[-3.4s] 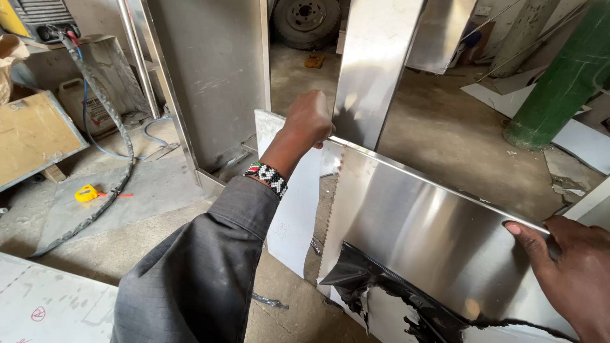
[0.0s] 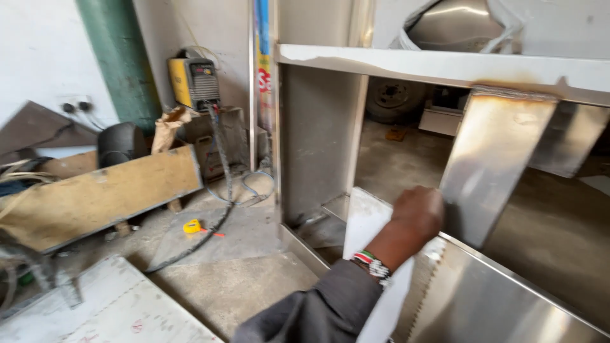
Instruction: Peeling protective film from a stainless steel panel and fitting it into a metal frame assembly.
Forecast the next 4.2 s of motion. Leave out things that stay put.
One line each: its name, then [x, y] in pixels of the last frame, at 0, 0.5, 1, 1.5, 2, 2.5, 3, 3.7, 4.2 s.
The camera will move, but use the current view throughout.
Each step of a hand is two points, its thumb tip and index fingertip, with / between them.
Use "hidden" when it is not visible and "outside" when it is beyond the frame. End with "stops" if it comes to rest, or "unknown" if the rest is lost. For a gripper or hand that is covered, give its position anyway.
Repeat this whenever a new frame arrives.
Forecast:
stainless steel panel with white film strip: [486, 310] [390, 234] [498, 311] outside outside outside outside outside outside
left hand: [429, 203]/[430, 215] [437, 223]/[437, 223] [421, 229]/[421, 234] [528, 259]/[520, 249] outside/[559, 292] outside/[575, 294] outside/[562, 304] outside outside

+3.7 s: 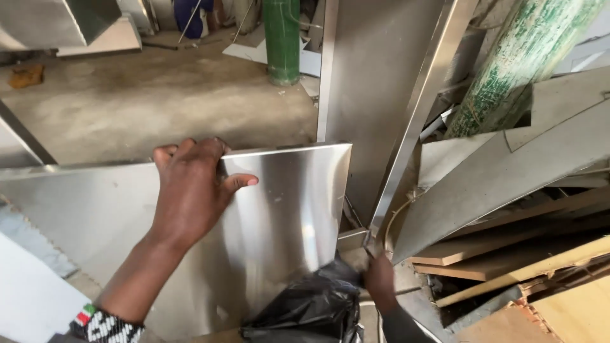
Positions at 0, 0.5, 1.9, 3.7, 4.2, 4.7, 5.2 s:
stainless steel panel with white film strip: [162, 248] [170, 231] hidden [219, 208] [59, 291] [124, 296] [135, 288]
black and white protective film: [310, 305] [300, 340] [330, 315] hidden hidden hidden [375, 293]
left hand: [259, 181]/[223, 163] [263, 174]/[224, 151] unknown
right hand: [370, 264]/[374, 257] outside/[386, 323] [322, 270]/[302, 252] unknown

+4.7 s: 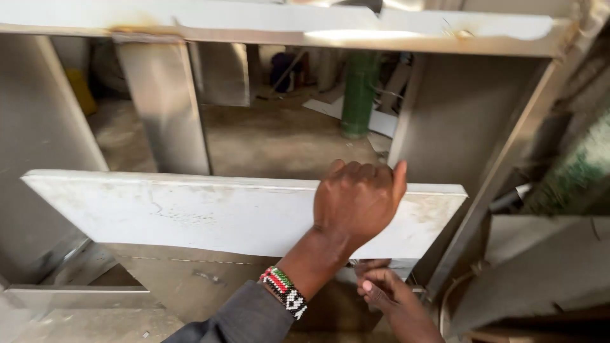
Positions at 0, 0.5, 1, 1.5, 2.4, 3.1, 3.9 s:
stainless steel panel with white film strip: [257, 276] [270, 271] [262, 264] [260, 262] [256, 255] [247, 244] [241, 245]
left hand: [405, 165]/[377, 191] [397, 160]/[376, 192] [400, 162]/[377, 193] [400, 162]/[376, 192] [398, 159]/[375, 189] [402, 156]/[368, 157] [398, 172]/[367, 153]
right hand: [367, 284]/[360, 279] [472, 204]/[472, 179] [464, 193]/[452, 185] [461, 192]/[454, 187] [459, 180]/[461, 189] [441, 153]/[434, 156] [444, 157]/[438, 154]

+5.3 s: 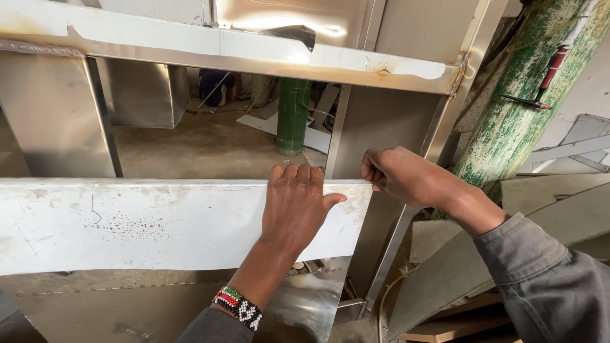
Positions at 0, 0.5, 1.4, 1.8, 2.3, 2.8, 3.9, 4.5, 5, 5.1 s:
stainless steel panel with white film strip: [181, 286] [183, 284] [185, 287] [187, 286] [194, 283] [241, 287] [282, 281] stops
left hand: [343, 197]/[313, 178] [343, 196]/[312, 178] [344, 196]/[312, 179] [345, 196]/[311, 179] [347, 200]/[314, 181] [358, 218]/[324, 204] stops
right hand: [376, 184]/[370, 181] [376, 183]/[371, 181] [377, 179]/[371, 179] [378, 180]/[370, 183] [379, 185]/[375, 180] [391, 203]/[385, 197] [404, 210]/[408, 216] [403, 207]/[408, 222] [409, 206]/[411, 216] [405, 207]/[408, 211]

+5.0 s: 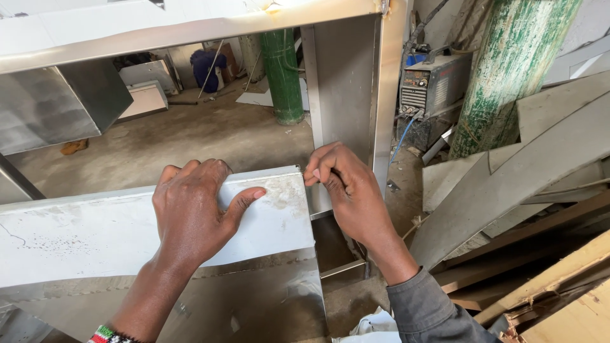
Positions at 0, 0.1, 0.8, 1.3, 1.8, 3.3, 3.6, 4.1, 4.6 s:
stainless steel panel with white film strip: [157, 286] [156, 285] [148, 290] [151, 288] [131, 293] [123, 294] [111, 293] [107, 295] [100, 292]
left hand: [264, 196]/[229, 190] [264, 195]/[230, 189] [264, 194]/[230, 186] [265, 192]/[231, 184] [263, 194]/[229, 183] [268, 177]/[255, 160] [264, 177]/[252, 160] [264, 169]/[252, 156] [257, 169]/[248, 157]
right hand: [322, 169]/[320, 182] [315, 171]/[316, 176] [316, 180]/[324, 180] [306, 177]/[305, 171] [303, 180]/[305, 168] [294, 172]/[297, 168] [288, 175]/[295, 172] [285, 175]/[289, 166] [288, 162]/[288, 165]

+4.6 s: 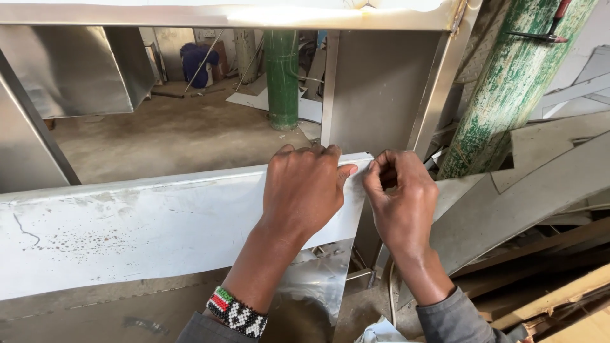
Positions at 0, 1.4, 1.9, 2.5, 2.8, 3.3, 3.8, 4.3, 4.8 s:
stainless steel panel with white film strip: [172, 291] [162, 301] [161, 301] [162, 296] [159, 295] [156, 297] [154, 295] [160, 295] [161, 294]
right hand: [377, 163]/[378, 166] [376, 167]/[378, 169] [375, 173]/[376, 169] [373, 175]/[374, 172] [373, 173]/[374, 173] [376, 169]/[377, 169] [375, 171]/[380, 168] [365, 170]/[355, 159] [365, 168]/[358, 159]

